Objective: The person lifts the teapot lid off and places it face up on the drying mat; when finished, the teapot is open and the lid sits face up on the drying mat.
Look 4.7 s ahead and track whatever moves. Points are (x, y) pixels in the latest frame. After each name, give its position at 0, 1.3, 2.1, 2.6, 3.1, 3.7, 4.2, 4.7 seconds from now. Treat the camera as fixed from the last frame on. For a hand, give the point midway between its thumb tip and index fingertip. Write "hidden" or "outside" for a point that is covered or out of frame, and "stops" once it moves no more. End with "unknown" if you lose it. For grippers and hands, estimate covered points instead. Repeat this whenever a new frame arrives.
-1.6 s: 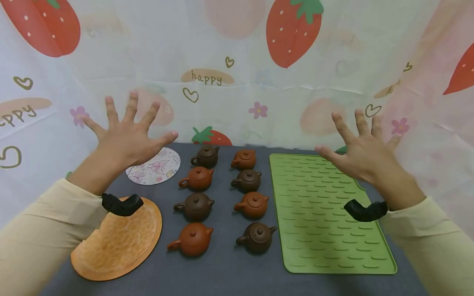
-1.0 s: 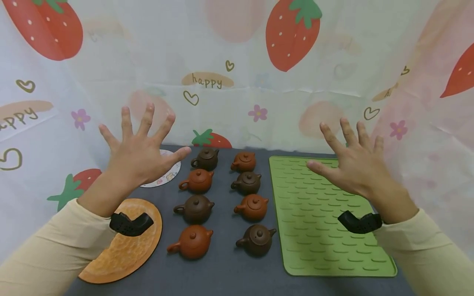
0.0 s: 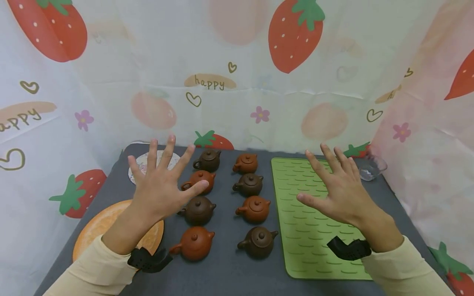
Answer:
left hand: (199, 163) (229, 202) (242, 218) (244, 224) (247, 228) (248, 234) stops
right hand: (296, 171) (275, 203) (262, 215) (258, 218) (255, 225) (254, 232) (253, 232) (257, 227)

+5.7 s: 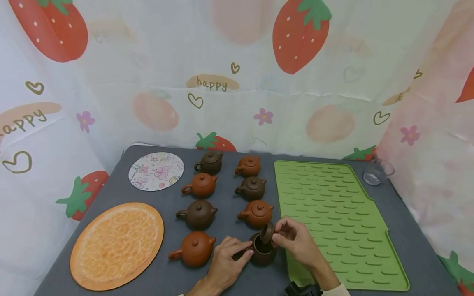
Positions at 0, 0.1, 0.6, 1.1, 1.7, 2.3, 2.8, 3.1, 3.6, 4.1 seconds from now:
dark brown teapot lid: (267, 234) (268, 233) (275, 232) (284, 230) (299, 232) (322, 236) (341, 242) (350, 247) (361, 258) (367, 264)
right hand: (268, 227) (268, 223) (273, 219) (279, 223) (293, 225) (315, 229) (332, 234) (339, 239) (349, 248) (353, 254)

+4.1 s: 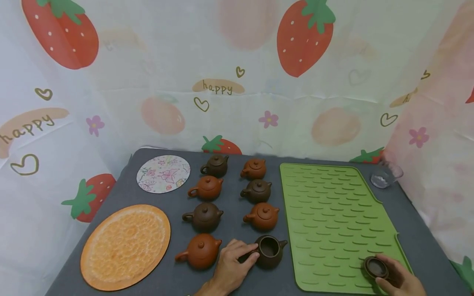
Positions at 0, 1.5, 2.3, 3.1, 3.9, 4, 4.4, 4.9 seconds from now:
left hand: (256, 242) (253, 240) (219, 225) (196, 222) (187, 225) (186, 226) (187, 232) (190, 240)
right hand: (361, 258) (366, 245) (346, 229) (297, 218) (251, 220) (246, 220) (228, 225) (213, 230)

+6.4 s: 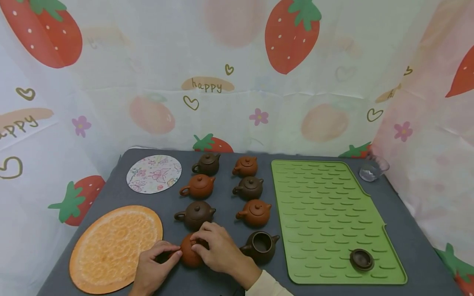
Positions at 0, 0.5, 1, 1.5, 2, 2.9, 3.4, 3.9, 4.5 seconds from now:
large red clay teapot lid: (192, 245) (190, 244) (191, 242) (194, 237) (197, 234) (241, 233) (267, 236) (289, 236) (312, 244)
right hand: (192, 238) (192, 235) (198, 233) (197, 222) (198, 223) (238, 223) (262, 227) (281, 228) (301, 234)

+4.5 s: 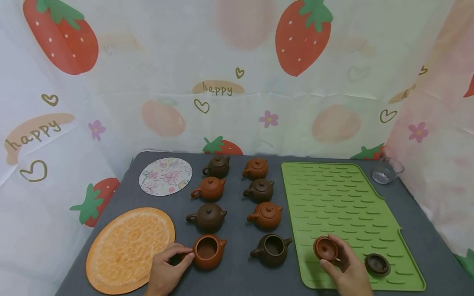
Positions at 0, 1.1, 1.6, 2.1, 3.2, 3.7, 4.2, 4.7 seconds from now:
large red clay teapot lid: (326, 248) (336, 260) (334, 261) (335, 261) (335, 261) (335, 261) hidden hidden
left hand: (195, 244) (195, 244) (194, 243) (189, 232) (221, 195) (242, 193) (256, 196) (256, 205)
right hand: (314, 238) (324, 253) (322, 252) (334, 242) (315, 200) (286, 195) (269, 195) (264, 200)

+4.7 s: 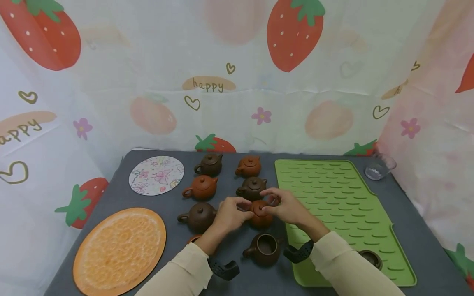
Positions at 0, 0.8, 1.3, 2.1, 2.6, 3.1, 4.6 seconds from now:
small red clay teapot lid: (261, 210) (261, 209) (260, 209) (260, 207) (261, 205) (266, 199) (285, 199)
right hand: (257, 198) (254, 203) (254, 204) (258, 200) (259, 198) (260, 189) (275, 195)

